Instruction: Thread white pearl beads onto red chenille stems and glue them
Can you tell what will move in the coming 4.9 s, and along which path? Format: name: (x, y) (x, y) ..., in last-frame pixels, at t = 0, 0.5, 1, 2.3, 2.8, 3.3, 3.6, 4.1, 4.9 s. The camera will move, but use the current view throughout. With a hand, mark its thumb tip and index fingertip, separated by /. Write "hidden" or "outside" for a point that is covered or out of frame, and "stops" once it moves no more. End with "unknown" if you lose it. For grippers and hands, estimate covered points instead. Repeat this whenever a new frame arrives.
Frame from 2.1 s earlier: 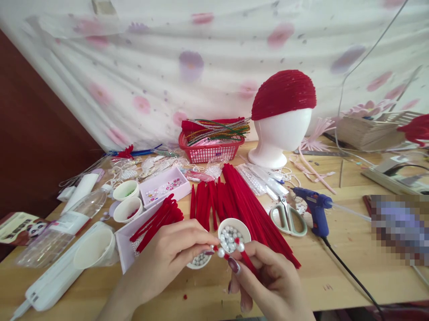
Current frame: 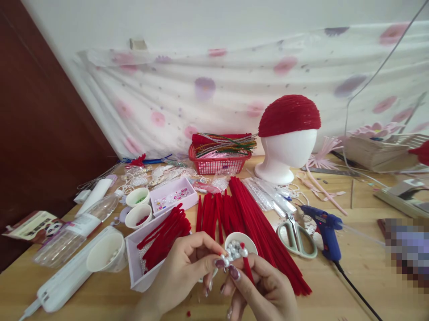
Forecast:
red chenille stem with pearl beads: (239, 259) (221, 269) (214, 264) (212, 265) (216, 268) (219, 270) (220, 269) (222, 262) (234, 262)
left hand: (226, 255)/(223, 259) (200, 222)/(198, 233) (207, 229)/(203, 227) (213, 236)/(213, 244) (217, 241)/(217, 246) (222, 249)/(222, 252) (224, 248)/(225, 253) (223, 246)/(225, 239) (234, 248)/(236, 244)

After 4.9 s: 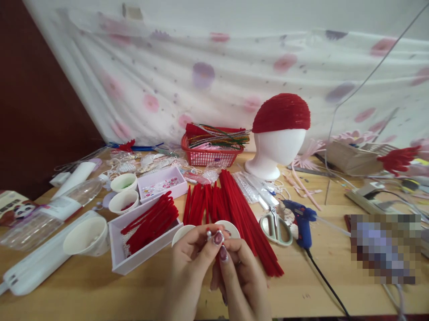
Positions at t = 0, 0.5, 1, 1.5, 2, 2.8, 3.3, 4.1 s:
red chenille stem with pearl beads: (219, 245) (219, 248) (218, 245) (219, 241) (219, 242) (219, 246) (218, 246) (252, 231)
left hand: (220, 233)/(222, 230) (221, 234)/(226, 235) (222, 233)/(224, 229) (217, 232)/(219, 230) (219, 231)/(219, 230) (222, 240)/(223, 235) (220, 241)/(223, 235) (138, 252)/(150, 251)
right hand: (222, 247)/(213, 256) (221, 248)/(215, 264) (222, 246)/(214, 256) (224, 244)/(220, 252) (224, 245)/(218, 250) (224, 249)/(218, 255) (222, 249)/(218, 263) (252, 234)/(250, 238)

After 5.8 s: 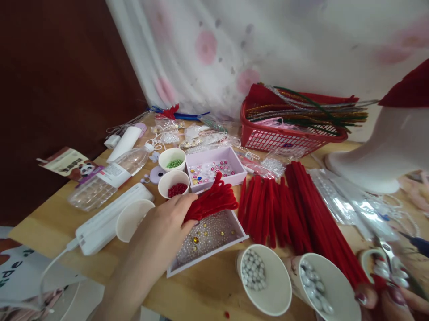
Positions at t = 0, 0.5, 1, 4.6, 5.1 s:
bunch of short red chenille stems: (209, 202) (211, 202) (199, 200) stops
clear bead packet marked 4: (365, 210) (365, 210) (365, 210) (367, 182) (396, 197)
left hand: (187, 215)/(197, 199) (194, 221)/(205, 223) (258, 309)/(279, 257) (355, 178)/(340, 180) (421, 165)/(404, 178)

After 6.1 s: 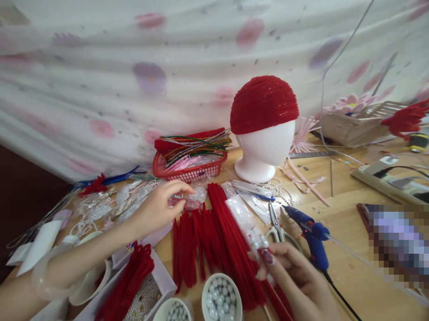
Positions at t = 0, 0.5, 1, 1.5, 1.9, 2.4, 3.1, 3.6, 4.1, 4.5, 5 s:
red chenille stem with pearl beads: (261, 254) (269, 236) (261, 238) (271, 235) (276, 232) (275, 234) (277, 234) (277, 236) (276, 235) (288, 237) (283, 238)
clear bead packet marked 4: (247, 225) (266, 217) (266, 217) (266, 217) (266, 217) (266, 217) (266, 217) (266, 217) (265, 220) (255, 211) (227, 210)
clear packet of small white beads: (252, 188) (252, 188) (252, 188) (258, 190) (250, 182) (228, 208) (231, 208) (239, 206) (249, 209) stops
left hand: (183, 201)/(195, 196) (186, 189)/(191, 189) (229, 191)/(235, 194) (243, 188)/(249, 195) (239, 189)/(247, 190) (234, 222)/(230, 214) (235, 225)/(234, 216) (241, 222)/(237, 210) (258, 207)/(254, 205) (258, 201)/(253, 204) (228, 199)/(224, 195)
right hand: (267, 256)/(262, 257) (273, 244)/(270, 241) (269, 244)/(262, 245) (277, 243)/(269, 242) (280, 241)/(274, 241) (279, 242)/(273, 241) (280, 244)/(275, 241) (279, 244)/(275, 243) (280, 244)/(274, 245) (289, 246)/(284, 244) (284, 247)/(281, 244)

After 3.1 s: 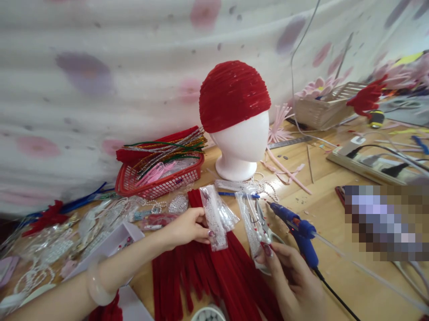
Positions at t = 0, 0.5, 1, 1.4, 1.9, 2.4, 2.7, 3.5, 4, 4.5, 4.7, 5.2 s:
red chenille stem with pearl beads: (264, 242) (264, 243) (262, 244) (275, 245) (270, 245) (265, 252) (262, 280) hidden hidden hidden hidden hidden
clear bead packet marked 4: (251, 227) (251, 227) (249, 232) (234, 227) (204, 230) (178, 283) hidden hidden hidden hidden hidden hidden
clear packet of small white beads: (214, 217) (222, 212) (233, 215) (233, 215) (233, 215) (233, 215) (233, 215) hidden hidden hidden hidden hidden
left hand: (218, 240)/(217, 227) (224, 234)/(220, 219) (240, 215)/(236, 212) (237, 211)/(234, 213) (205, 212)/(201, 208) (183, 247)/(180, 237) unknown
right hand: (267, 254)/(262, 250) (267, 253)/(263, 252) (267, 255)/(262, 256) (277, 256)/(272, 253) (272, 258)/(269, 252) (260, 264)/(259, 251) outside/(258, 287) unknown

